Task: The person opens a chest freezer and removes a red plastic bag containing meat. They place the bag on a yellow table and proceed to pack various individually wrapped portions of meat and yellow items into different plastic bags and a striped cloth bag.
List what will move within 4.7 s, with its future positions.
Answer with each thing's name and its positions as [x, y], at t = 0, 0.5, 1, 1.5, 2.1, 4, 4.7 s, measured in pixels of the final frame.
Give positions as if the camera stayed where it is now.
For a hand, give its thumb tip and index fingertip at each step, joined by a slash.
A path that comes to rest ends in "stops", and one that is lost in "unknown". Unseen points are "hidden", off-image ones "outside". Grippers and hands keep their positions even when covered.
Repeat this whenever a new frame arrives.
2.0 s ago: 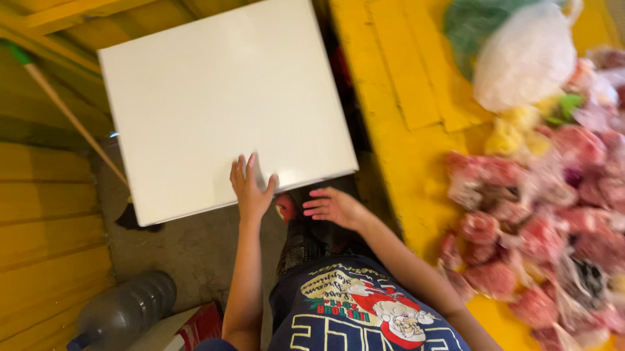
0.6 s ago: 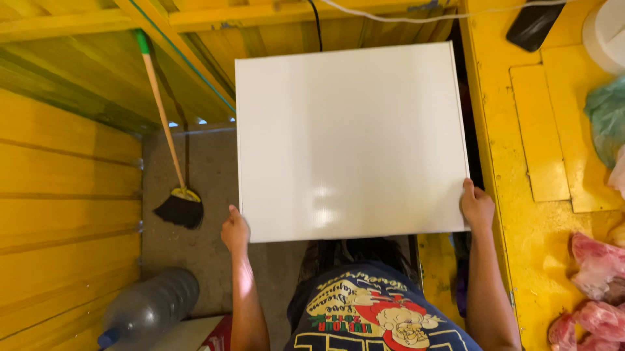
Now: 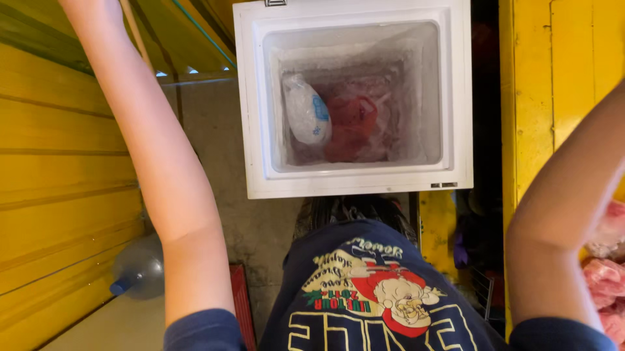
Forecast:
red plastic bag: [350, 125] [350, 125] [356, 131] [379, 128] [436, 123] outside outside
white bag with blue print: [307, 110] [307, 110] [315, 131] [309, 143] [313, 139] [338, 65] [338, 65]
right hand: [624, 65]/[611, 62] [361, 138]/[358, 123] [358, 152]/[355, 138] [404, 149]/[410, 150] [419, 182]/[424, 177] outside outside

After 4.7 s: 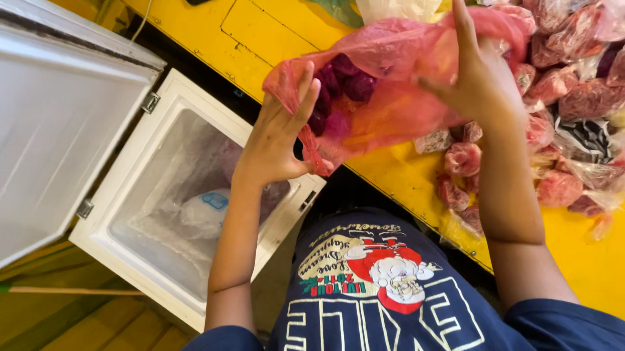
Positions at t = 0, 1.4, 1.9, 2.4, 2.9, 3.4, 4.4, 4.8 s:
red plastic bag: [386, 88] [400, 93] [400, 93] [400, 93] [400, 93] [383, 91] [386, 105] [370, 109]
purple packet with loose plastic tail: hidden hidden [537, 52] outside [560, 125] [355, 122] hidden hidden
left hand: [335, 171]/[317, 82] [583, 72]/[593, 51] [547, 67]/[564, 37] [578, 90]/[590, 49] [503, 190]/[510, 152] [341, 143]/[322, 125] [328, 178]/[256, 150] [324, 174]/[260, 130]
right hand: [419, 72]/outside [588, 83]/[590, 70] [536, 56]/[556, 41] outside [598, 124]/[593, 96] [354, 111]/[359, 99] [439, 105]/[480, 41] [366, 130]/[352, 93]

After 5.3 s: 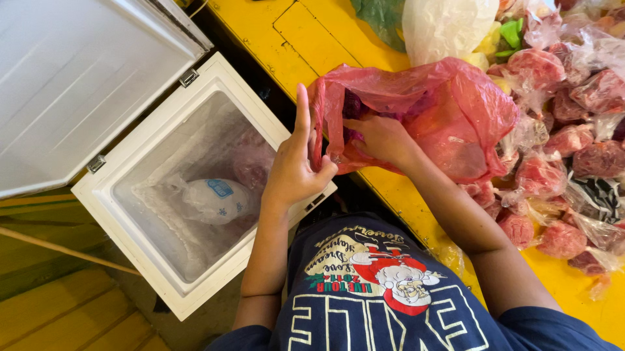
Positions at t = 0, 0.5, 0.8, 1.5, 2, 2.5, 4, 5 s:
red plastic bag: [410, 117] [396, 119] [382, 116] [382, 115] [400, 108] [407, 108] [419, 163] [455, 164]
left hand: [327, 161]/[294, 85] [321, 166]/[282, 97] [313, 164]/[271, 98] [321, 158]/[278, 104] [337, 154]/[302, 94] [343, 146]/[313, 83] [380, 167]/[341, 116] [436, 229]/[455, 183]
right hand: [355, 141]/[342, 118] [346, 122]/[322, 102] [329, 96]/[302, 84] [336, 94]/[312, 80] [357, 95]/[335, 79] [366, 97]/[346, 78] [588, 236]/[590, 217] outside

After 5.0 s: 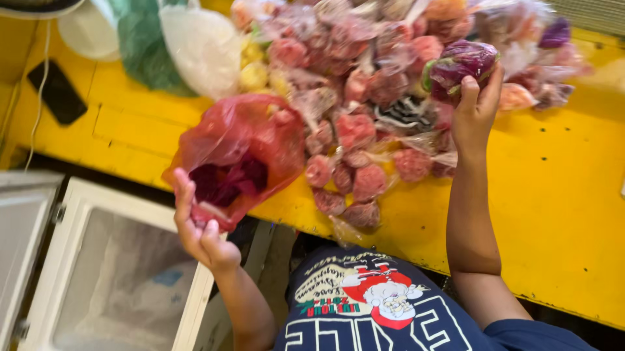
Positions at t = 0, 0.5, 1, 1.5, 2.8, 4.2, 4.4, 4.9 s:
red plastic bag: [239, 158] [188, 162] [195, 152] [209, 150] [161, 162] [214, 177] [204, 181] [178, 175]
purple and green packet: [461, 68] [260, 137] [228, 192] [228, 192] [228, 192] [228, 192] [228, 192] hidden
small purple packet: hidden hidden hidden [405, 49] [249, 137] hidden hidden hidden
light purple packet: hidden hidden hidden hidden hidden [353, 29] [336, 61] [255, 136]
left hand: [214, 223]/[189, 183] [200, 220]/[119, 192] [198, 217]/[117, 177] [206, 208]/[130, 161] [179, 213]/[106, 160] [187, 243]/[177, 200] [206, 234]/[197, 182] [215, 164]/[194, 142]
right hand: [468, 81]/[477, 60] [255, 147]/[241, 125] [317, 60]/[317, 55] [408, 43]/[417, 40] [251, 143]/[252, 141] [336, 53]/[356, 24] [316, 81]/[336, 56] [215, 168]/[206, 143]

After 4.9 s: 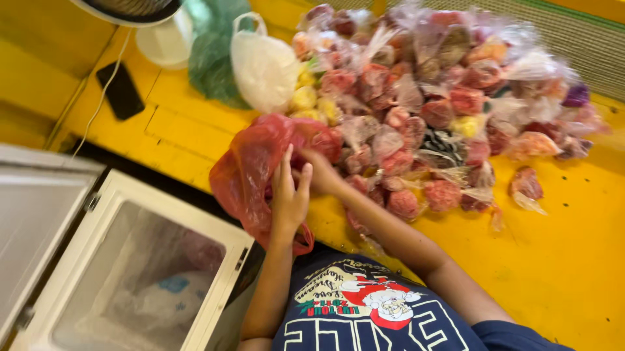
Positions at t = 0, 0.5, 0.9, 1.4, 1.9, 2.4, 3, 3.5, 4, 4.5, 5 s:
red plastic bag: [266, 175] [251, 162] [269, 161] stops
light purple packet: [342, 147] [272, 193] hidden hidden hidden hidden hidden hidden hidden hidden hidden
dark purple packet: [576, 96] [576, 96] [576, 96] [576, 96] [576, 96] [619, 113] [400, 144] [277, 152] hidden hidden hidden
brown meat packet: [454, 49] [454, 49] [454, 49] [454, 49] [454, 49] [454, 49] [454, 49] [454, 49] [454, 49] [454, 49] [464, 58]
left hand: [307, 167]/[289, 146] [245, 191]/[218, 138] [257, 159]/[236, 131] [405, 167]/[409, 131] outside outside [435, 163]/[428, 135] [280, 173]/[266, 153] [368, 159]/[357, 126] [512, 92]/[525, 67] [476, 67]/[466, 48]
right hand: [291, 175]/[287, 151] [279, 135]/[259, 104] [278, 159]/[268, 130] [404, 173]/[435, 129] outside outside [432, 154]/[440, 146] [269, 160]/[260, 147] [379, 141]/[383, 117] [513, 90]/[533, 56] [548, 82]/[580, 62]

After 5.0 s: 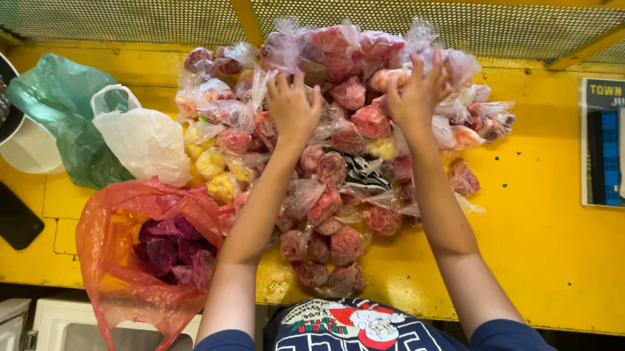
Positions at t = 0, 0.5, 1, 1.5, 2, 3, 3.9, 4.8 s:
brown meat packet: [311, 76] hidden hidden hidden [303, 120] [303, 120] [303, 120] hidden
yellow food packet: [382, 147] [382, 147] [382, 147] [382, 147] [413, 181] [402, 178] stops
left hand: [317, 89]/[301, 72] [310, 106]/[290, 81] [305, 84]/[305, 62] [308, 90]/[309, 70] [417, 180]/[420, 141] [331, 132]/[328, 103] [268, 134]/[244, 113] [333, 151]/[302, 111]
right hand: [389, 82]/[406, 56] [356, 89]/[375, 78] [318, 74]/[310, 62] [386, 76]/[418, 56] [473, 121]/[464, 126] [342, 124]/[342, 102] [267, 137]/[236, 107] [255, 109]/[240, 78]

